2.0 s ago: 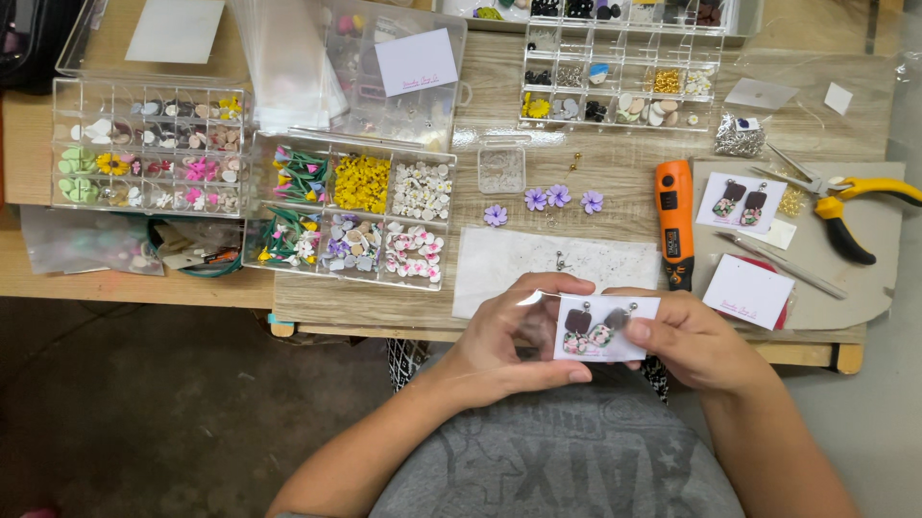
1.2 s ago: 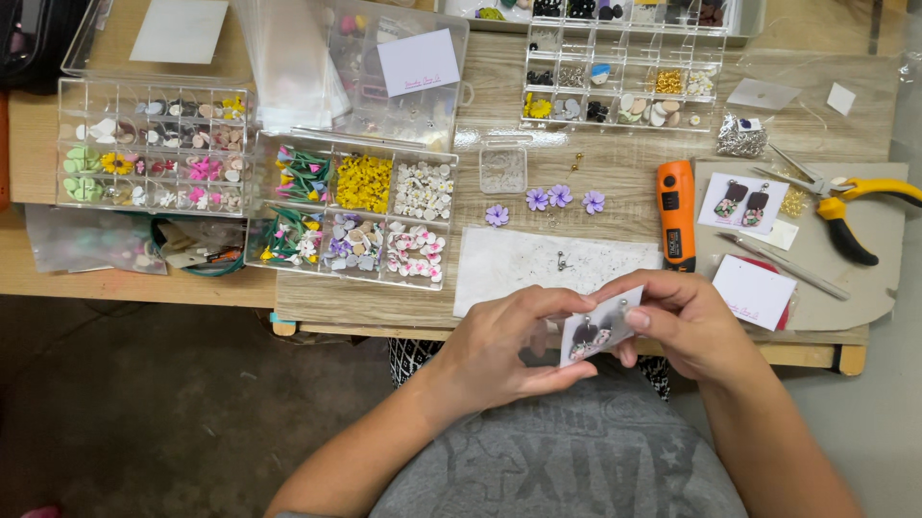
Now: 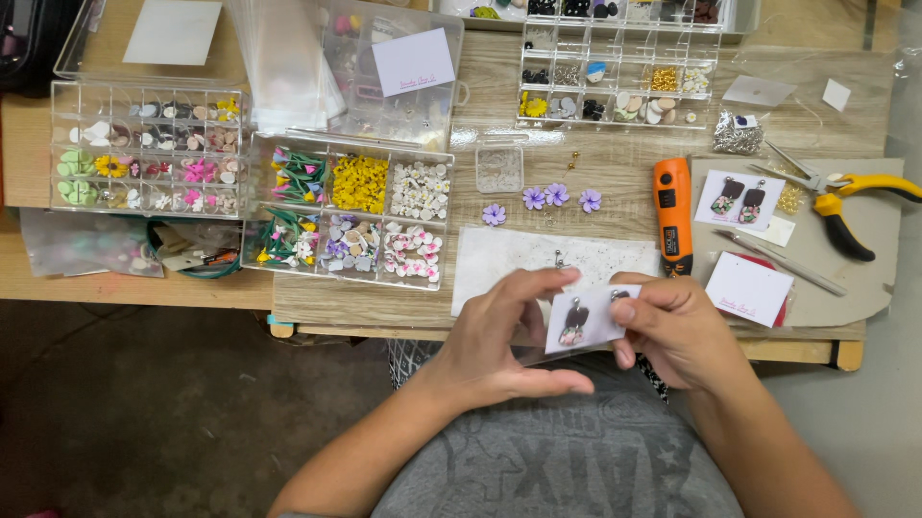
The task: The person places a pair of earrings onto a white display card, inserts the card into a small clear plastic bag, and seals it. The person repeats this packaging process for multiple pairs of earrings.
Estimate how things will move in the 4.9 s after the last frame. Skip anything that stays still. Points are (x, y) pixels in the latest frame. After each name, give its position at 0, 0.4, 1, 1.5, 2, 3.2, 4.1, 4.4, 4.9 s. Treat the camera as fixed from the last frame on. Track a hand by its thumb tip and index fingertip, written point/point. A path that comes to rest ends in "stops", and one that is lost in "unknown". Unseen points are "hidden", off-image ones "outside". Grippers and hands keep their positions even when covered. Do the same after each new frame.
white card with dark floral earrings: (591, 318) (596, 319) (621, 276) (632, 257) (586, 284) (594, 295) (601, 304) (595, 299) (595, 277)
small clear plastic bag: (504, 345) (468, 354) (496, 273) (485, 271) (503, 275) (568, 286) (590, 300) (592, 299) (608, 280)
left hand: (584, 385)/(566, 276) (570, 376)/(546, 300) (538, 278)/(517, 235) (530, 274)/(509, 234) (552, 283)/(525, 240) (543, 284)/(538, 280) (557, 294)/(552, 290) (554, 295)/(552, 288) (518, 255)/(549, 224)
right hand: (616, 311)/(612, 332) (619, 311)/(618, 331) (640, 282)/(643, 314) (642, 269)/(646, 303) (592, 294)/(593, 311) (610, 308)/(607, 300) (612, 313)/(607, 303) (603, 306)/(597, 302) (631, 289)/(611, 318)

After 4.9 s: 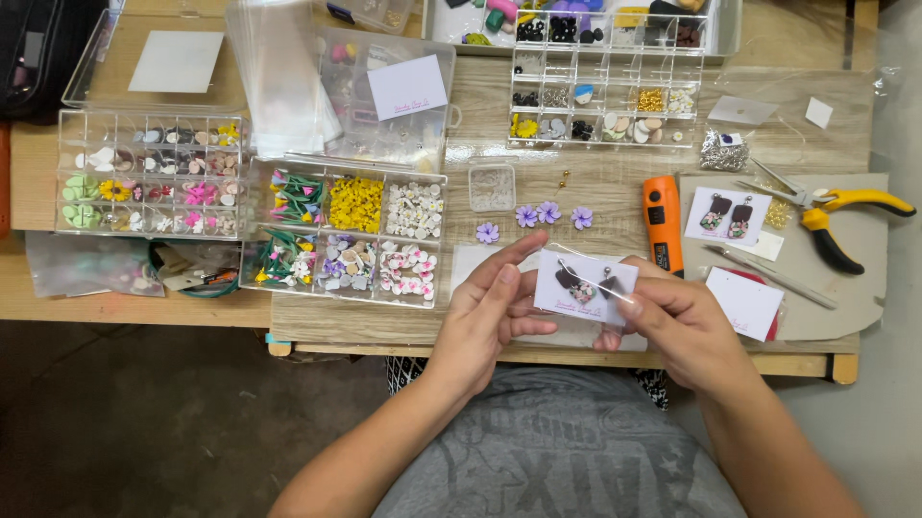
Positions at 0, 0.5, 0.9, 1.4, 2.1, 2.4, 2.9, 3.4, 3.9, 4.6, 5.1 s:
white card with dark floral earrings: (585, 288) (573, 285) (553, 290) (558, 286) (535, 290) (517, 288) (532, 266) (578, 310) (567, 302) (558, 328) (565, 360)
small clear plastic bag: (598, 291) (595, 288) (582, 287) (589, 287) (565, 290) (558, 288) (574, 281) (620, 351) (578, 287) (563, 300) (569, 341)
left hand: (510, 267)/(540, 236) (489, 262)/(541, 243) (497, 268)/(546, 253) (427, 262)/(557, 242) (433, 262)/(549, 236) (437, 264)/(552, 242) (494, 269)/(514, 250) (546, 302)/(565, 274) (584, 327)/(572, 264) (548, 282)/(562, 253) (567, 302)/(578, 254)
right hand: (620, 298)/(602, 327) (619, 297)/(595, 307) (601, 307)/(594, 312) (610, 309)/(613, 296) (612, 308)/(593, 289) (614, 311)/(569, 290) (639, 312)/(613, 287) (614, 332)/(612, 307) (585, 314)/(596, 302) (600, 295)/(602, 303) (607, 273)/(617, 261)

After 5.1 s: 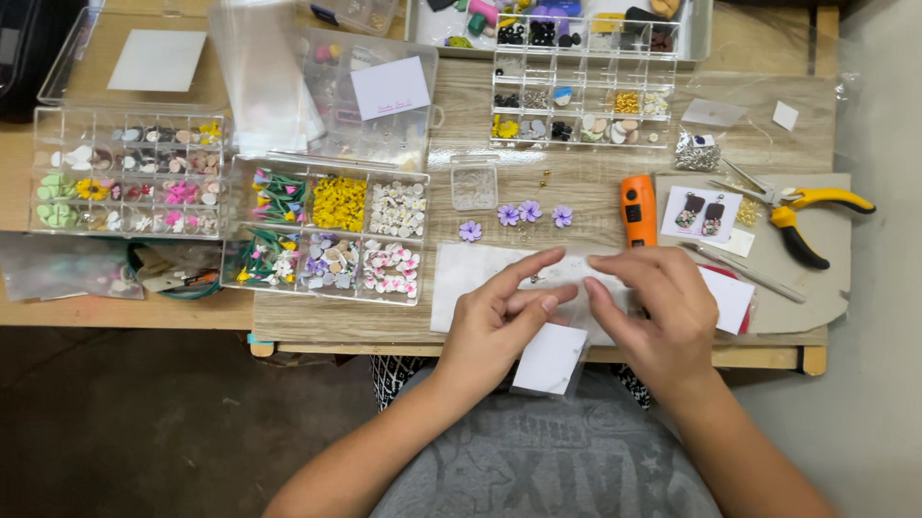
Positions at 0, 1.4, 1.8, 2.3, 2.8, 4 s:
white card with dark floral earrings: (549, 358) (570, 353) (742, 370) (726, 335) (704, 367) (562, 318)
small clear plastic bag: (553, 340) (574, 343) (759, 353) (744, 319) (716, 348) (564, 309)
thin clear adhesive backing strip: hidden (672, 297) (872, 346) outside (892, 375) hidden
left hand: (550, 302)/(561, 254) (583, 307)/(607, 276) (778, 328)/(804, 306) (746, 276)/(757, 251) (730, 309)/(739, 283) (560, 280)/(564, 251)
right hand: (589, 272)/(598, 260) (726, 289)/(722, 290) outside outside (902, 404)/(916, 377) (601, 281)/(593, 276)

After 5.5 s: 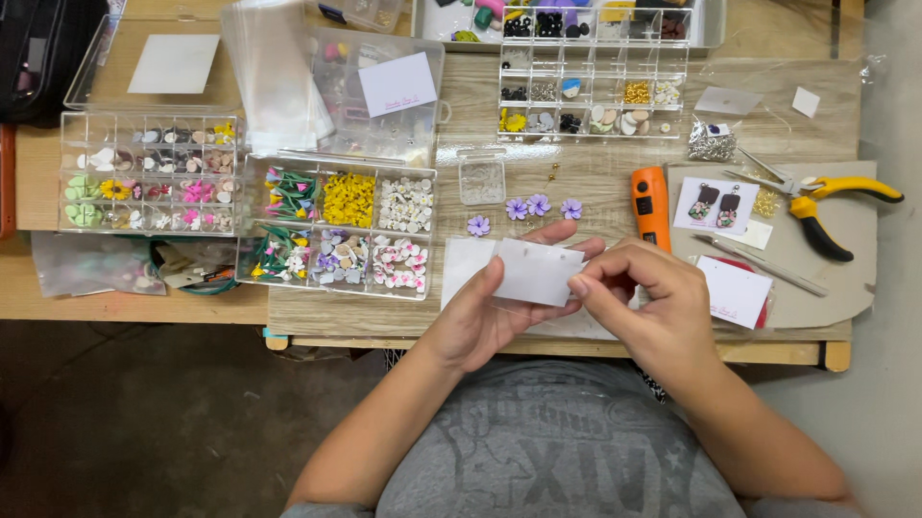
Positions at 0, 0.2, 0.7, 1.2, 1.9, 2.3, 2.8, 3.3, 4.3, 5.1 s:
white card with dark floral earrings: (537, 272) (538, 272) (544, 276) (544, 278) (551, 288) (551, 284) (542, 264) (570, 286) (571, 284) (483, 261)
small clear plastic bag: (537, 270) (538, 269) (544, 273) (544, 275) (552, 286) (553, 283) (542, 264) (570, 283) (571, 283) (483, 259)
left hand: (495, 260)/(574, 226) (496, 247)/(575, 227) (501, 247)/(577, 232) (504, 245)/(579, 233) (515, 263)/(585, 248) (516, 259)/(584, 245) (512, 256)/(561, 216) (547, 271)/(522, 216) (550, 273)/(543, 266) (437, 252)/(436, 242)
right hand: (571, 280)/(579, 288) (580, 277)/(590, 289) (589, 274)/(598, 283) (590, 273)/(597, 279) (605, 255)/(636, 267) (598, 256)/(624, 268) (562, 320)/(598, 302) (608, 272)/(601, 273) (607, 274)/(613, 275) (521, 233)/(513, 216)

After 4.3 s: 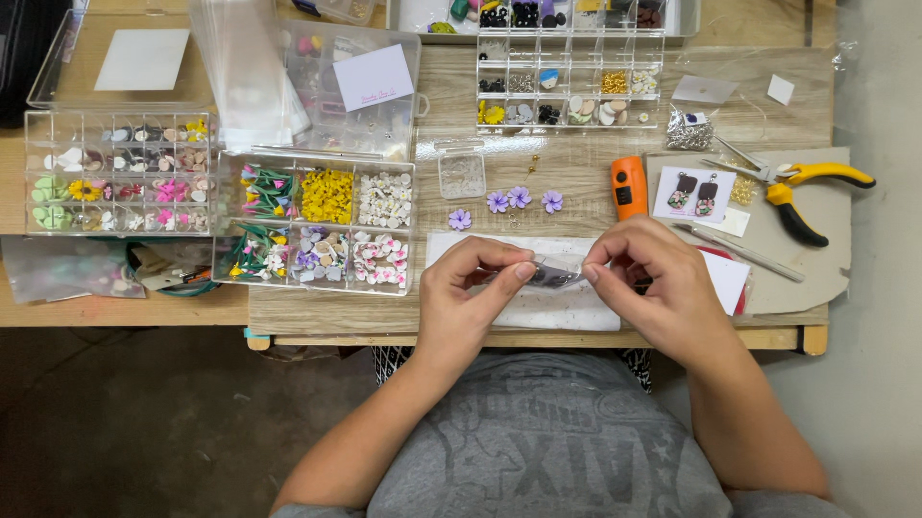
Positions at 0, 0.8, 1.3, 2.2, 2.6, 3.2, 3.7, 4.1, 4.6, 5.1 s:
white card with dark floral earrings: (553, 276) (464, 255) (215, 337) (140, 394) (123, 400) hidden hidden hidden hidden hidden
small clear plastic bag: (553, 275) (464, 254) (213, 334) (137, 393) (123, 400) hidden hidden hidden hidden hidden
left hand: (532, 266)/(525, 259) (417, 248)/(417, 237) (167, 352)/(168, 341) (101, 421)/(99, 412) (80, 432)/(66, 420) (77, 420)/(68, 404) (186, 329)/(184, 306) (411, 293)/(417, 273) (630, 265)/(635, 253) (679, 312)/(720, 248)
right hand: (589, 265)/(595, 266) (502, 226)/(494, 209) (196, 303)/(206, 289) (125, 365)/(128, 352) (119, 340)/(108, 326) (110, 350)/(105, 338) (212, 291)/(211, 275) (555, 200)/(545, 182) (771, 223)/(763, 205) (760, 278)/(760, 259)

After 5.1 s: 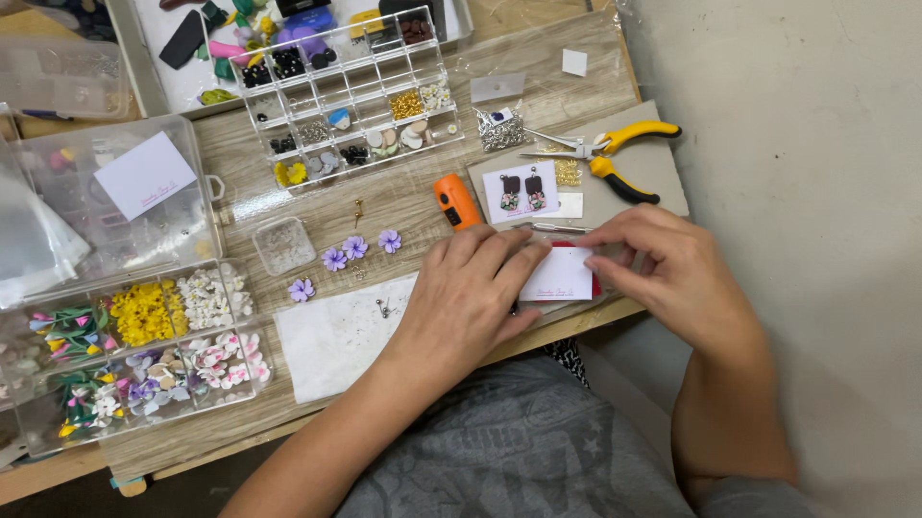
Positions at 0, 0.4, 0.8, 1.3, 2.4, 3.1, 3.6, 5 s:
white card with dark floral earrings: (520, 191) (520, 191) (520, 191) (520, 191) (531, 280) (430, 331) (159, 412) (40, 361)
left hand: (532, 315)/(541, 247) (540, 305)/(543, 249) (508, 280)/(505, 255) (495, 244)/(483, 224) (496, 322)/(487, 283) (403, 349)/(397, 340) (117, 419)/(124, 382) outside/(11, 339)
right hand: (591, 261)/(587, 242) (578, 270)/(574, 255) (584, 255)/(579, 254) (559, 211)/(552, 164) (575, 272)/(572, 265) (461, 321)/(459, 310) (159, 388)/(161, 380) (6, 249)/outside

